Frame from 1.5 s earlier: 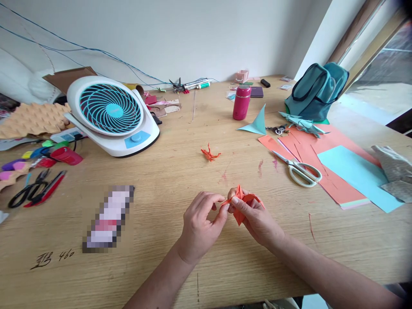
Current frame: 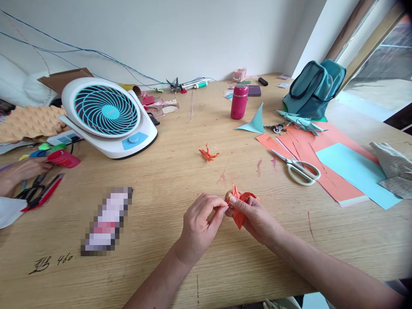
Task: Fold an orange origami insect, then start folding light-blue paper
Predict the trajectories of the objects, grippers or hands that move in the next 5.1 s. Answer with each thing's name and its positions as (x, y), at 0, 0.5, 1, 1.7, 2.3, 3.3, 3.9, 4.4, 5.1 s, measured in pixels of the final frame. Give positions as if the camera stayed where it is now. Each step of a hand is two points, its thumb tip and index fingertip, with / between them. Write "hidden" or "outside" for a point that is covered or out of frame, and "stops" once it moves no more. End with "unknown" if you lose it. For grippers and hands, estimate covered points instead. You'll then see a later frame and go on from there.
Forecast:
left hand: (223, 205)/(228, 210) (222, 203)/(225, 207) (222, 205)/(222, 200) (219, 204)/(224, 200) (222, 203)/(220, 196) (223, 203)/(225, 205) (220, 205)/(228, 208) stops

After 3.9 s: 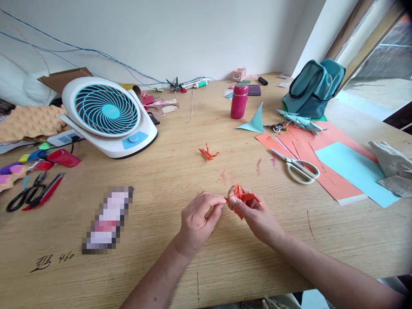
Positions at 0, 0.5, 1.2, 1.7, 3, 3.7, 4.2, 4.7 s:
right hand: (229, 196)/(231, 206) (229, 198)/(231, 205) (228, 197)/(231, 205) (229, 195)/(231, 204) (226, 202)/(231, 204) (229, 199)/(231, 202) (228, 202)/(233, 204) (227, 205)/(231, 205)

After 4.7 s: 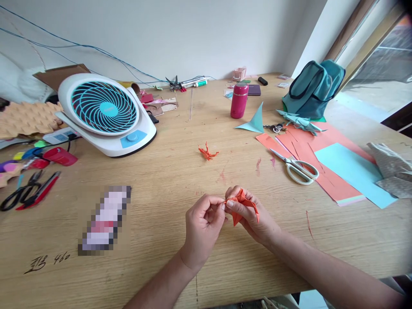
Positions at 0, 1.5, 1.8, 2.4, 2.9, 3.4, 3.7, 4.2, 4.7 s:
left hand: (223, 205)/(227, 209) (224, 202)/(228, 204) (223, 202)/(227, 201) (227, 205)/(225, 201) (224, 200)/(225, 205) (225, 205)/(224, 204) (222, 206)/(221, 193) (229, 203)/(224, 199) (237, 206)/(230, 209)
right hand: (227, 205)/(231, 205) (231, 198)/(230, 203) (230, 197)/(229, 204) (230, 197)/(228, 203) (231, 197)/(230, 206) (230, 198)/(229, 208) (226, 200)/(228, 211) (229, 196)/(223, 197) (225, 200)/(229, 204)

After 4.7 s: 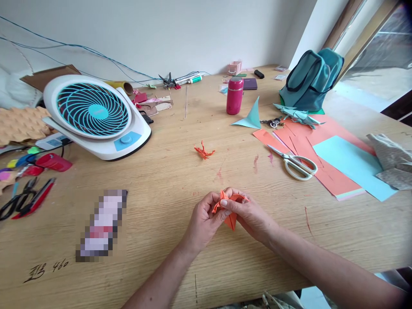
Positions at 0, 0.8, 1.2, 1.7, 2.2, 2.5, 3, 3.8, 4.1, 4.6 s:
larger orange origami insect piece: (230, 205) (207, 204) (206, 206) (206, 208) (206, 207) (206, 207) (210, 213) (206, 207) stops
left hand: (233, 207)/(227, 210) (217, 201)/(221, 204) (220, 203)/(221, 206) (223, 205)/(223, 211) (222, 206)/(221, 208) (223, 208)/(221, 209) (221, 206)/(227, 203) (222, 203)/(224, 206) stops
right hand: (220, 202)/(225, 205) (226, 206)/(226, 209) (231, 206)/(225, 208) (232, 206)/(227, 210) (233, 207)/(226, 210) (230, 208)/(224, 211) (232, 206)/(226, 211) (231, 205)/(224, 207) stops

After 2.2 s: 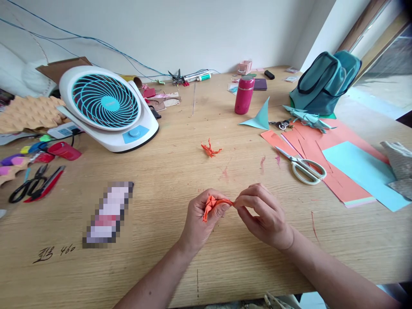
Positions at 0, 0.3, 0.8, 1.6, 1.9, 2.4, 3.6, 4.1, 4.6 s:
larger orange origami insect piece: (213, 203) (212, 203) (216, 209) (213, 203) (212, 205) (213, 205) (207, 200) (216, 196) (220, 192)
left hand: (230, 203)/(228, 205) (230, 205)/(228, 206) (228, 203)/(234, 201) (229, 201)/(230, 204) (230, 202)/(230, 204) (230, 203)/(229, 206) (222, 195)/(226, 202) (230, 203)/(228, 181) (223, 195)/(226, 190)
right hand: (240, 205)/(233, 208) (237, 206)/(231, 208) (239, 204)/(233, 208) (238, 203)/(231, 204) (238, 202)/(231, 205) (236, 202)/(232, 205) (234, 193)/(231, 193) (222, 202)/(226, 206) (224, 211)/(228, 208)

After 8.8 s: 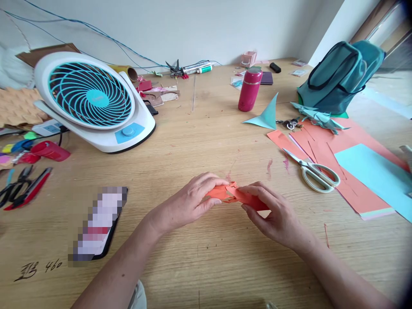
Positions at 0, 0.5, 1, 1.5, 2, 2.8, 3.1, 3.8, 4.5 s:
larger orange origami insect piece: (247, 198) (241, 200) (241, 202) (237, 202) (239, 202) (241, 202) (242, 201) (243, 201) (240, 200)
smaller orange origami insect piece: (218, 192) (220, 193) (220, 193) (219, 195) (220, 199) (222, 200) stops
left hand: (218, 200)/(232, 188) (218, 200)/(230, 187) (217, 199)/(231, 187) (220, 202)/(232, 193) (224, 205)/(234, 195) (226, 204)/(233, 194) (224, 202)/(233, 192) (228, 204)/(233, 197) (229, 207)/(233, 197)

